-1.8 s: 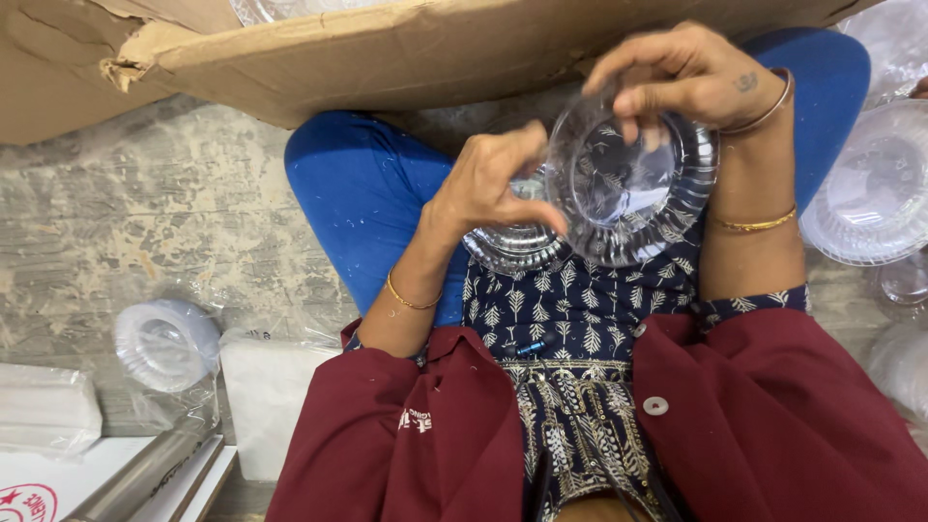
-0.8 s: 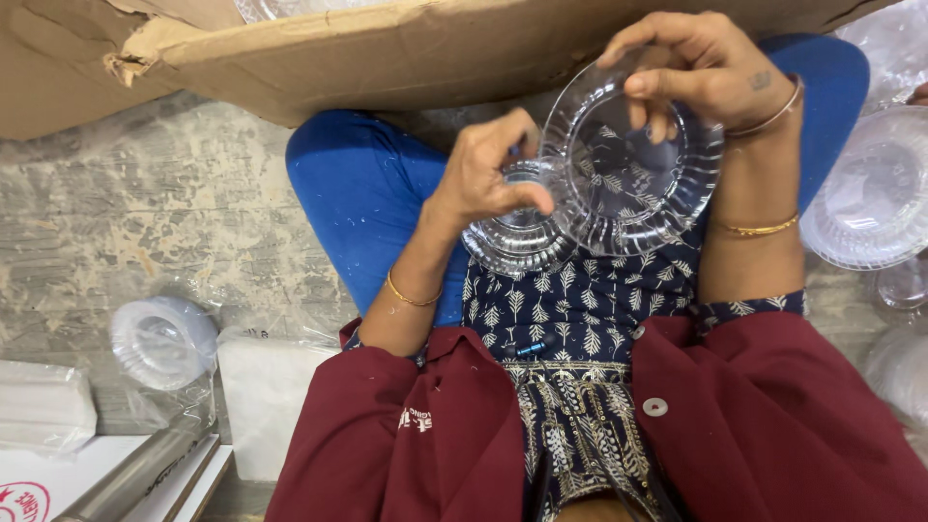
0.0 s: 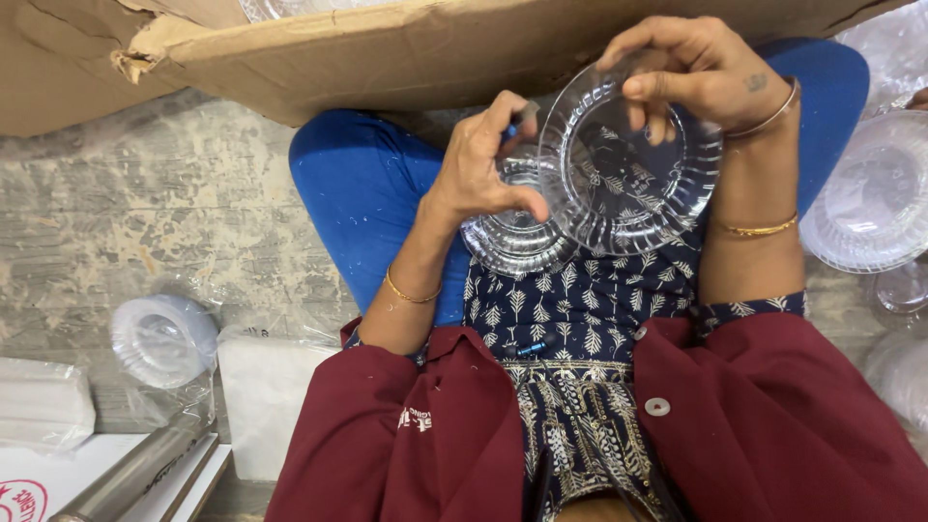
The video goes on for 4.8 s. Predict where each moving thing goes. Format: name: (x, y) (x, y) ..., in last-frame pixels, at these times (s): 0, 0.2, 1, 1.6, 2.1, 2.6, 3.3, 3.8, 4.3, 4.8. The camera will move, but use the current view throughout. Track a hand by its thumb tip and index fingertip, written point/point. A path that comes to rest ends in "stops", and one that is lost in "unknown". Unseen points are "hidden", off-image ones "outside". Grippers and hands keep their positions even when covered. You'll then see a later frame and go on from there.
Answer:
clear plastic plate: (629, 157) (613, 151) (561, 81) (548, 55) outside (545, 24) (550, 1) outside outside outside
small blue-handled blade: (515, 128) (517, 137) (473, 82) (444, 47) (449, 34) (455, 20) outside outside outside outside
left hand: (545, 217)/(521, 128) (548, 214)/(522, 130) (510, 148)/(473, 87) (478, 115)/(454, 54) (493, 58)/(460, 44) (494, 96)/(459, 30) (496, 71)/outside (480, 31)/outside (478, 35)/outside outside
right hand: (633, 85)/(608, 68) (614, 76)/(590, 59) (558, 19)/(538, 7) outside outside outside outside outside outside outside

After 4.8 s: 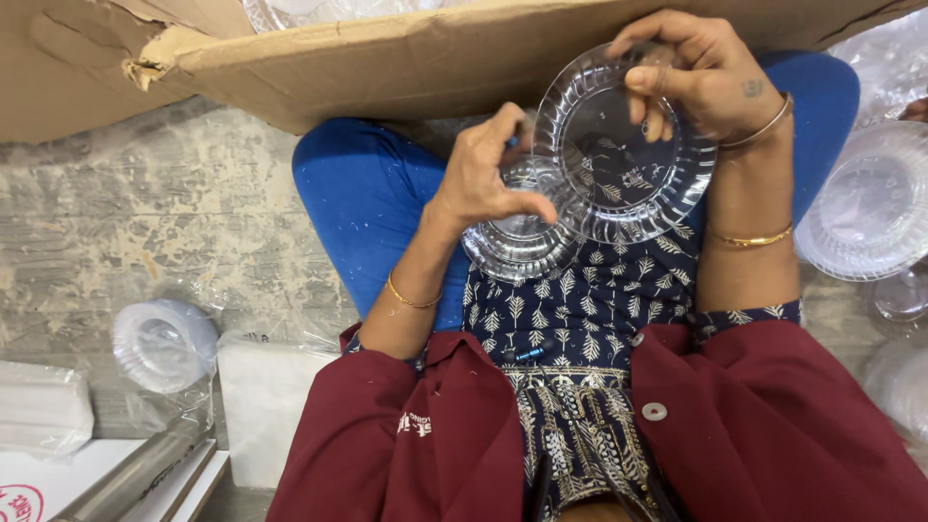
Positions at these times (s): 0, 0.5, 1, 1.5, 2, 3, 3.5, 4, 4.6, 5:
clear plastic plate: (625, 142) (631, 88) (609, 91) (638, 77) (667, 69) (702, 50) (716, 45) (669, 120) (678, 65) (700, 68)
small blue-handled blade: (513, 141) (513, 125) (514, 111) (545, 86) (564, 88) (597, 75) (605, 83) (568, 138) (574, 122) (578, 112)
left hand: (557, 221)/(521, 143) (570, 161)/(526, 135) (558, 175)/(518, 116) (584, 158)/(539, 101) (609, 154)/(568, 92) (655, 153)/(595, 88) (658, 151)/(601, 92) (620, 208)/(573, 133) (641, 161)/(592, 132) (625, 167)/(582, 108)
right hand: (637, 74)/(618, 56) (646, 17)/(634, 4) (625, 22)/(615, 11) (654, 12)/outside outside outside outside (711, 60)/(709, 40) (728, 9)/outside (740, 15)/outside

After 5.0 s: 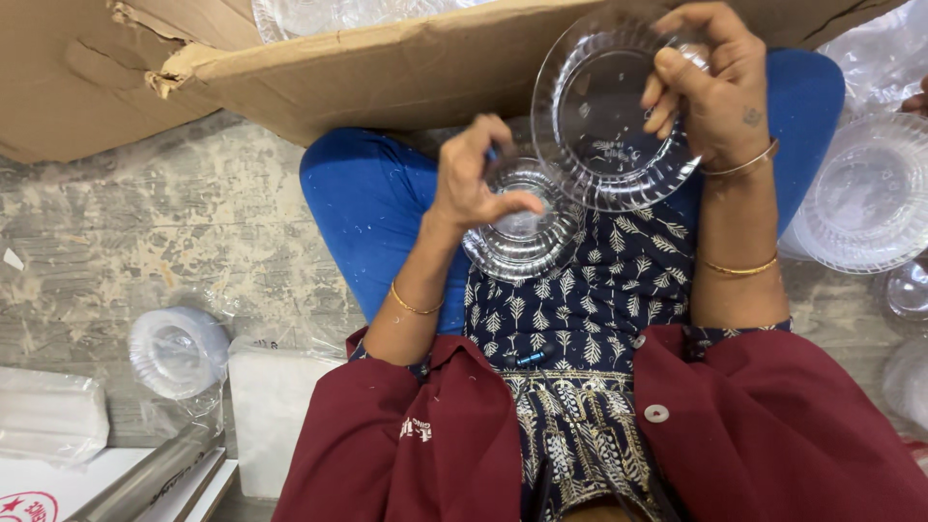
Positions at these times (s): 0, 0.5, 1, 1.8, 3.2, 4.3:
clear plastic plate: (619, 107) (593, 120) (599, 106) (619, 91) (656, 73) (657, 58)
small blue-handled blade: (493, 151) (493, 137) (497, 117) (523, 103) (547, 107) (544, 84)
left hand: (540, 208)/(501, 147) (550, 210)/(500, 138) (550, 182)/(508, 115) (576, 167)/(522, 115) (605, 151)/(548, 115) (602, 134)/(544, 95)
right hand: (652, 56)/(654, 37) (628, 63)/(625, 44) (634, 51)/(631, 30) (661, 31)/(658, 10) (712, 20)/outside (711, 7)/outside

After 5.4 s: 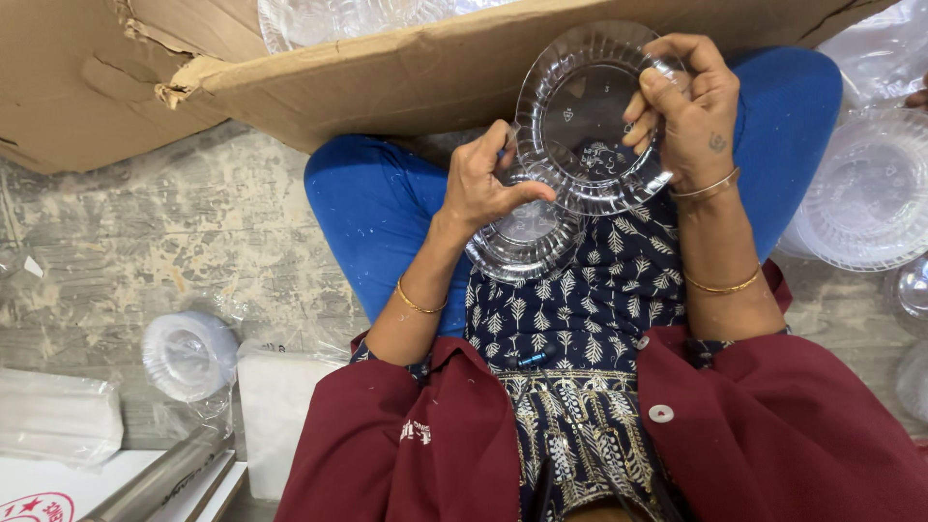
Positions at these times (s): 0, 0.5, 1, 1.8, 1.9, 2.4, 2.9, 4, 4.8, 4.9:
clear plastic plate: (602, 119) (597, 109) (588, 99) (586, 96) (586, 95) (584, 97) (578, 115) (680, 247) (686, 298) (740, 347)
small blue-handled blade: (503, 151) (500, 137) (489, 145) (493, 137) (496, 151) (497, 143) (496, 172) (453, 245) (470, 332) (499, 356)
left hand: (551, 200)/(501, 162) (551, 183)/(497, 152) (537, 173)/(492, 154) (533, 165)/(490, 145) (537, 166)/(497, 152) (551, 182)/(496, 150) (536, 197)/(496, 174) (479, 228)/(461, 240) (503, 317)/(483, 324) (530, 335)/(509, 342)
right hand: (648, 71)/(651, 50) (643, 65)/(647, 43) (635, 57)/(642, 36) (630, 56)/(639, 36) (632, 53)/(641, 35) (632, 60)/(643, 42) (630, 81)/(640, 64) (718, 262)/(718, 253) (728, 345)/(721, 327) (778, 375)/(777, 364)

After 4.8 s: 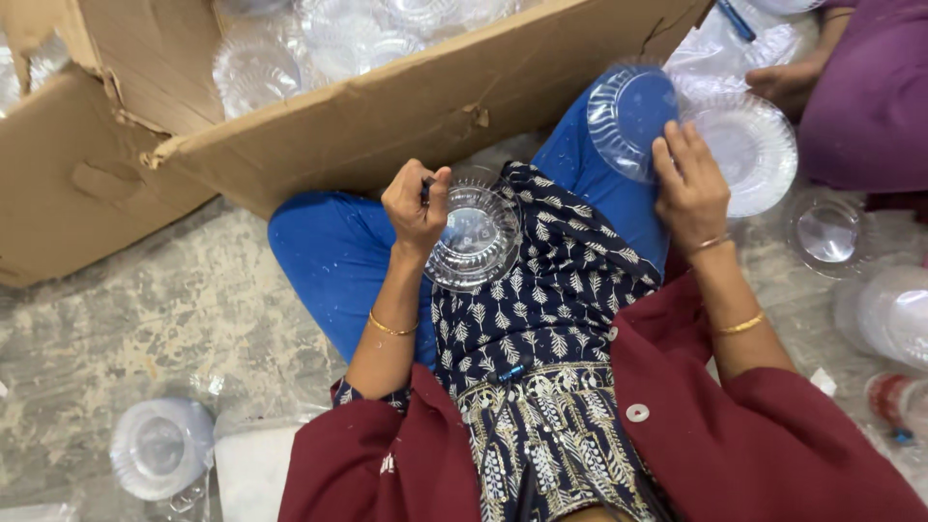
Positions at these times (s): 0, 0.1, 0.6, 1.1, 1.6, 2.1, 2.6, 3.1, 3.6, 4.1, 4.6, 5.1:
clear plastic plate: (638, 123) (704, 144) outside outside (757, 79) stops
clear plastic plate: (467, 231) (467, 231) (467, 231) (467, 231) (467, 231) (467, 231) (467, 231) (467, 231) outside outside outside outside
small blue-handled blade: (426, 187) (462, 200) (625, 258) (728, 261) (633, 87) outside outside outside outside outside outside outside
left hand: (456, 154)/(439, 179) (486, 158)/(469, 183) (671, 214)/(634, 246) (781, 217)/(737, 245) (672, 47)/(639, 83) outside outside outside outside outside outside outside
right hand: (695, 163)/(679, 131) (752, 168)/(742, 134) outside outside outside outside outside outside outside outside outside outside

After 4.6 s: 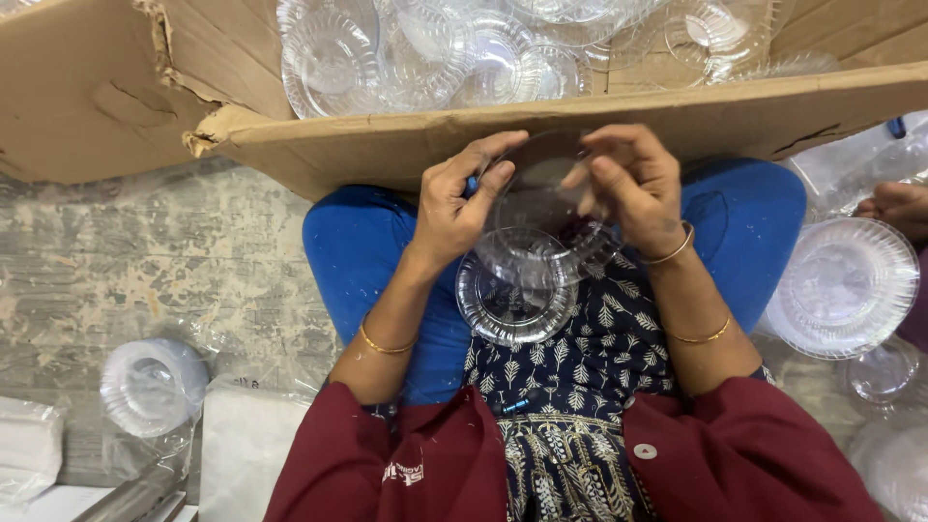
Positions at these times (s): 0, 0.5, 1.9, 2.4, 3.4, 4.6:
clear plastic plate: (551, 207) (544, 169) (575, 262) (571, 264) (535, 235) (483, 201)
small blue-handled blade: (471, 184) (452, 182) hidden hidden hidden (419, 181)
left hand: (507, 171)/(514, 140) (484, 162)/(480, 129) (503, 284)/(516, 189) (500, 310)/(508, 196) (471, 280)/(475, 208) (428, 241)/(423, 187)
right hand: (597, 162)/(591, 139) (601, 125)/(598, 101) (571, 201)/(549, 195) (560, 202)/(546, 203) (519, 186)/(510, 188) (487, 146)/(479, 145)

